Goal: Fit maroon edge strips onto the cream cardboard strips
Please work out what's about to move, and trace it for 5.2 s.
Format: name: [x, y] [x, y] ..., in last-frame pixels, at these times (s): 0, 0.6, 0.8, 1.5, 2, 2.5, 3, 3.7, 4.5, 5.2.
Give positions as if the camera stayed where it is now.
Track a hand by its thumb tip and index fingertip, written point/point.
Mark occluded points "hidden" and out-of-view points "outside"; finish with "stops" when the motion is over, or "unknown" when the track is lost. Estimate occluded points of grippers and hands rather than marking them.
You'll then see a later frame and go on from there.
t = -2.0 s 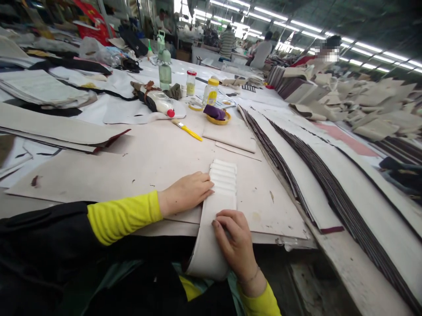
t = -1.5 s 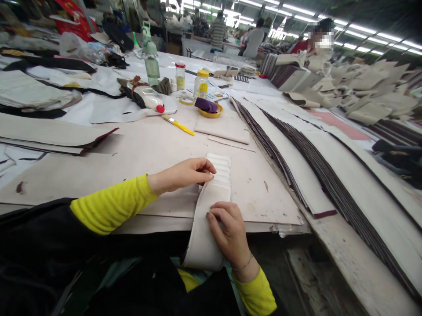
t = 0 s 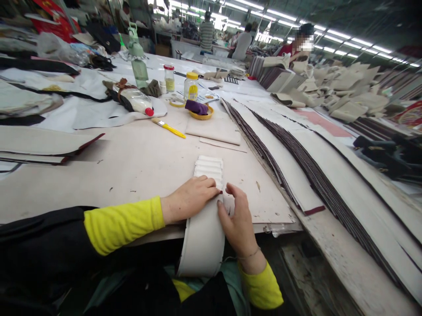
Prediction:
left hand: [214, 197]/[218, 195] [199, 195]/[201, 190] [198, 196]/[200, 190] [188, 202]/[196, 193] [195, 176]/[188, 180] [211, 174]/[208, 176] [212, 187]/[220, 184] [215, 194]/[217, 191] [198, 194]/[198, 183] [188, 198]/[194, 189]
right hand: [222, 203]/[225, 186] [215, 199]/[208, 185] [208, 197]/[202, 187] [209, 202]/[206, 192] [210, 202]/[206, 191] [210, 202]/[206, 191] [215, 202]/[210, 193] [217, 199]/[219, 187] [200, 192]/[198, 180] [206, 195]/[203, 187]

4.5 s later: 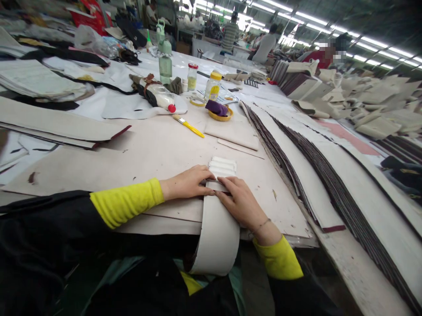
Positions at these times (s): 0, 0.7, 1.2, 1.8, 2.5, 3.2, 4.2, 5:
left hand: [216, 194]/[216, 183] [206, 197]/[211, 189] [211, 178]/[210, 179] [214, 175]/[211, 176] [233, 175]/[229, 174] [233, 191]/[233, 192] [219, 193]/[223, 184] [206, 193]/[213, 186]
right hand: [218, 193]/[216, 180] [224, 196]/[220, 188] [224, 211]/[223, 193] [225, 210]/[224, 192] [226, 211]/[224, 193] [230, 209]/[230, 195] [223, 201]/[231, 181] [218, 200]/[218, 185]

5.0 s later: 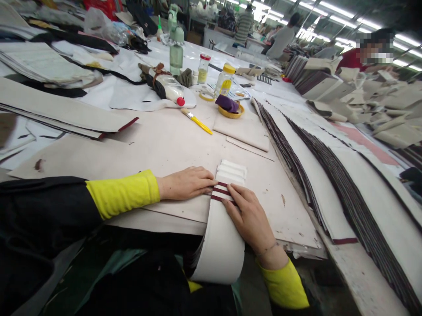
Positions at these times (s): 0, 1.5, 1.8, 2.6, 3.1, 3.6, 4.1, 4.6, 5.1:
left hand: [212, 194]/[219, 187] [242, 182]/[242, 176] [234, 182]/[241, 180] [234, 185]/[239, 188] [221, 182]/[225, 178] [223, 183]/[222, 183] [210, 180]/[215, 182] [217, 171]/[215, 171] [241, 170]/[238, 173]
right hand: [223, 202]/[224, 186] [231, 202]/[226, 190] [232, 203]/[227, 191] [237, 194]/[248, 175] [228, 188]/[227, 175] [225, 186]/[222, 181] [228, 187]/[224, 183] [226, 195]/[223, 185] [228, 196]/[223, 185]

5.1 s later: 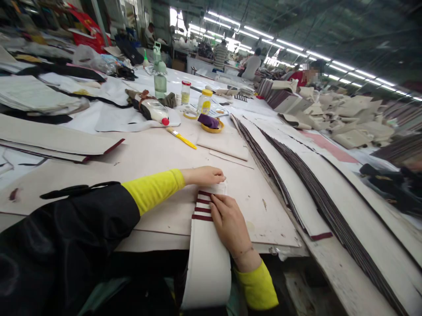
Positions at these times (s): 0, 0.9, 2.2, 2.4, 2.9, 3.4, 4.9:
left hand: [224, 180]/[222, 183] [218, 195]/[219, 195] [204, 190]/[204, 189] [204, 190]/[203, 190] [201, 181]/[203, 182] unknown
right hand: [213, 205]/[208, 195] [220, 204]/[218, 196] [208, 194]/[204, 187] [208, 194]/[204, 189] [214, 195]/[211, 190] [214, 197]/[212, 190] [221, 191]/[227, 175]

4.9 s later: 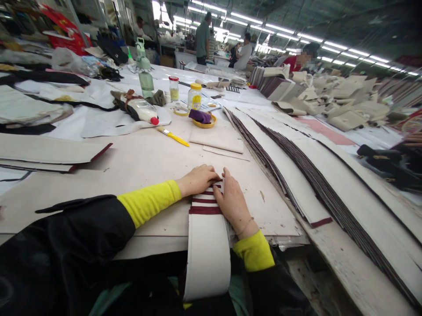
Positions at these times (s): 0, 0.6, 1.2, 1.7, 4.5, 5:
bundle of cream strips with maroon ends: [208, 240] [211, 239] [211, 240] [209, 241] [190, 206] [140, 171]
left hand: [216, 182]/[220, 181] [207, 183]/[208, 179] [197, 182]/[200, 184] [193, 233]/[191, 214] [99, 223]/[107, 209] outside
right hand: [217, 188]/[222, 171] [212, 185]/[208, 176] [216, 186]/[214, 183] [219, 186]/[218, 179] [238, 198]/[236, 184] [211, 161]/[209, 152]

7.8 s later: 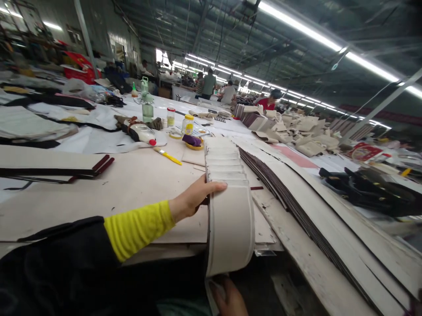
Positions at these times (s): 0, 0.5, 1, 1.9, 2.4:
bundle of cream cardboard strips: [229, 219] [193, 227] [187, 217] [188, 223] [189, 224]
left hand: [228, 185]/[228, 174] [196, 216]/[193, 197] [199, 197]/[196, 184] [185, 204]/[186, 206] [185, 209]/[189, 209]
right hand: [213, 284]/[210, 282] outside/[164, 315] [198, 232]/[192, 228] [197, 238]/[191, 232] [197, 237]/[192, 232]

